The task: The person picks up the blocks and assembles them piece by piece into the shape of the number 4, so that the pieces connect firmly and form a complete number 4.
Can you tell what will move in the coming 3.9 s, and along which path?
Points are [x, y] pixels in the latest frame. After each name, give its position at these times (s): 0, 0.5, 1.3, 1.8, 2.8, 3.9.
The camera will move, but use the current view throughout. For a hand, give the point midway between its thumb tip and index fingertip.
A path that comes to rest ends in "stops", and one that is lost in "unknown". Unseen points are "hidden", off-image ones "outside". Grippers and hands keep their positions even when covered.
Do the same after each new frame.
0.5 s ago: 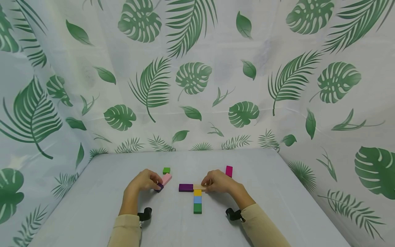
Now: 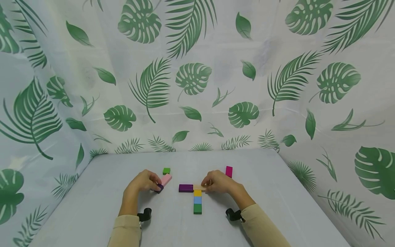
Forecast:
small dark purple cube: [159, 188] [160, 189] [166, 191] [170, 193] [173, 187] [175, 186]
left hand: [167, 186] [167, 188] [172, 191] [177, 192] [181, 187] [182, 185]

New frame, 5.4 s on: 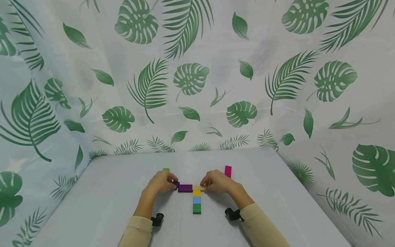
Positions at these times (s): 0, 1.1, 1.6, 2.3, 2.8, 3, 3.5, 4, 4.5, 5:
left hand: [184, 184] [180, 177] [176, 173] [174, 176] [173, 177] [173, 178] [174, 179] [175, 179] [175, 178] [177, 175]

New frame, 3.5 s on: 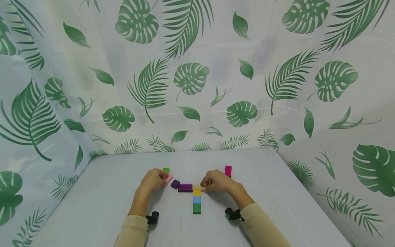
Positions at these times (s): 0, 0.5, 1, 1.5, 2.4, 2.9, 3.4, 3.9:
light pink rectangular block: [169, 178] [170, 179] [171, 178] [173, 176] [175, 174] [177, 173] stops
left hand: [174, 179] [175, 179] [176, 178] [177, 175] [181, 173] [182, 173] stops

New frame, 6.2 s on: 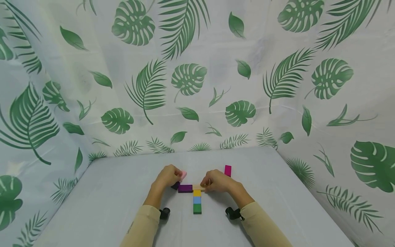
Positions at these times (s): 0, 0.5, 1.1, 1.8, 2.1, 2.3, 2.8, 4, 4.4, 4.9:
left hand: [189, 176] [190, 177] [190, 177] [188, 174] [184, 167] [183, 166] [178, 164] [175, 171] stops

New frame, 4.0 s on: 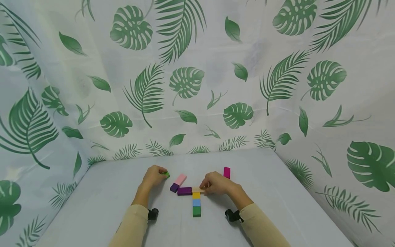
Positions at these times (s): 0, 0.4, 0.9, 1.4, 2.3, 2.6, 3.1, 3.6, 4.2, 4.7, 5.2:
small light green cube: [167, 174] [167, 174] [168, 175] [168, 175] [171, 175] [173, 173] [174, 172] [176, 172] [179, 171] stops
left hand: [174, 173] [174, 173] [174, 173] [175, 173] [178, 172] [179, 172] [181, 172] [183, 170] [185, 169] stops

